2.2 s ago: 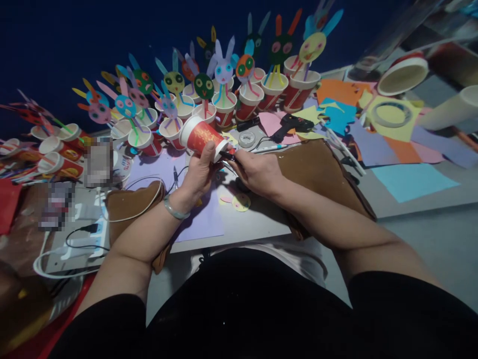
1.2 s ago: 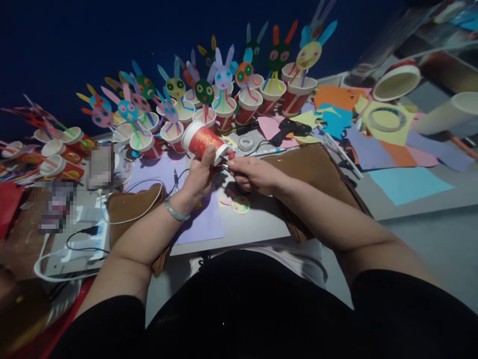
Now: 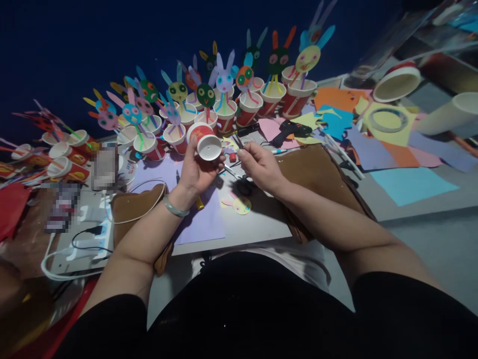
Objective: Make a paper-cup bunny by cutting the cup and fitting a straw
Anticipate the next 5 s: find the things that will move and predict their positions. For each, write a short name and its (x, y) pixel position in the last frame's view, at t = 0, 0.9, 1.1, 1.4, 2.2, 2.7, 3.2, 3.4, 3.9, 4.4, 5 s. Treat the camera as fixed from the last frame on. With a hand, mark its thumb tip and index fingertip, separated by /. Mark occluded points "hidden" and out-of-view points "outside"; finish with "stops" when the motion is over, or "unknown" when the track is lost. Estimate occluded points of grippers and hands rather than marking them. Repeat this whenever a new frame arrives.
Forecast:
slim dark pointed tool: (240, 144) (229, 158) stops
left hand: (193, 127)/(219, 138) (206, 135)/(217, 141) (208, 136)/(214, 140) (212, 139)/(217, 142) (202, 134)/(221, 143) (204, 137)/(220, 142) (205, 138)/(219, 139) (208, 136)/(221, 138) (210, 140)/(221, 143) (202, 136)/(217, 140) (206, 136)/(221, 141)
right hand: (234, 147)/(244, 160) (225, 155)/(236, 169) (227, 156)/(237, 170) (229, 160)/(242, 171) (228, 167)/(232, 172) (225, 158)/(238, 170) (229, 158)/(237, 171) (227, 157)/(238, 169) (228, 161)/(240, 170) (228, 158)/(241, 171) (227, 157)/(237, 167)

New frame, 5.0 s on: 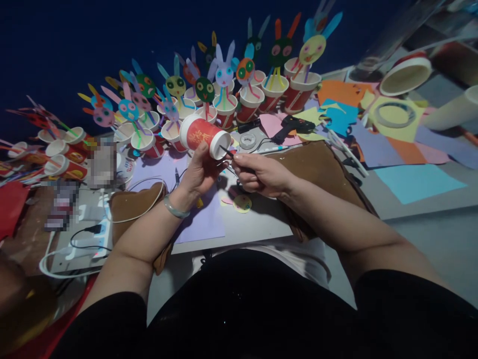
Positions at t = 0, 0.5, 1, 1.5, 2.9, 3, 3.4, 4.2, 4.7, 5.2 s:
left hand: (204, 134)/(221, 138) (206, 135)/(220, 140) (210, 137)/(219, 142) (213, 140)/(218, 146) stops

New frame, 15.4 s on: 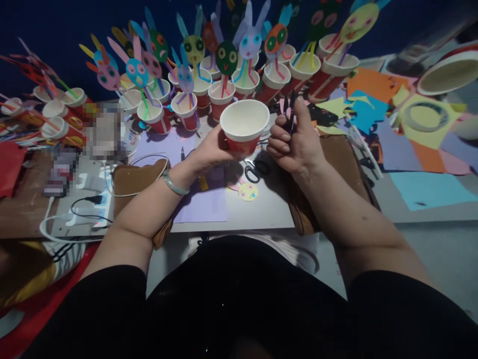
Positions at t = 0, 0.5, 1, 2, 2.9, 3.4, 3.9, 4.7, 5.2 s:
red paper cup: (244, 128) (245, 130) (252, 130) (248, 137) (242, 148) (234, 142) (227, 142) stops
slim dark pointed tool: (292, 115) (288, 111) (280, 120) (267, 119) (269, 127) (269, 117) (242, 142) stops
left hand: (248, 144)/(237, 104) (246, 151)/(244, 120) (250, 154)/(249, 121) (244, 127)/(245, 128) (245, 135)/(235, 140) (231, 133)/(227, 135) (229, 125)/(225, 132) (232, 133)/(229, 139) (230, 133)/(235, 131)
right hand: (285, 94)/(278, 125) (267, 116)/(269, 125) (241, 142)/(257, 126) (262, 110)/(251, 140) (244, 137)/(263, 137) (265, 119)/(267, 140) (239, 148)/(246, 155) stops

